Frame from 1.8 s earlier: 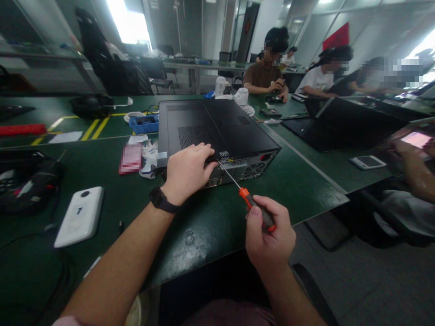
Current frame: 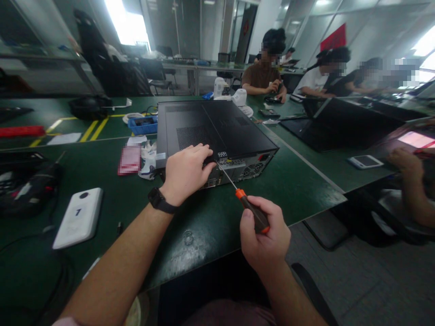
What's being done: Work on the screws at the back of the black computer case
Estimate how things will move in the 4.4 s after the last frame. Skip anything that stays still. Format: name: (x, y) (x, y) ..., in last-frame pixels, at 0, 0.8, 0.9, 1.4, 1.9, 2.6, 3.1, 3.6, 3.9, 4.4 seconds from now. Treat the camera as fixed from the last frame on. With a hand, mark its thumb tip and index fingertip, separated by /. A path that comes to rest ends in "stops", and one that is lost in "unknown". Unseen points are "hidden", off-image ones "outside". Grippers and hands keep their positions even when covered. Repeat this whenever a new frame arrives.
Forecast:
orange and black screwdriver: (244, 199) (244, 199) (245, 199) (244, 198) (248, 190) (245, 197) stops
right hand: (247, 210)/(249, 199) (250, 209)/(252, 198) (252, 208)/(252, 198) (250, 209)/(251, 198) (256, 194)/(251, 187) (253, 211)/(252, 199) (254, 207)/(251, 198) (252, 207)/(252, 198) stops

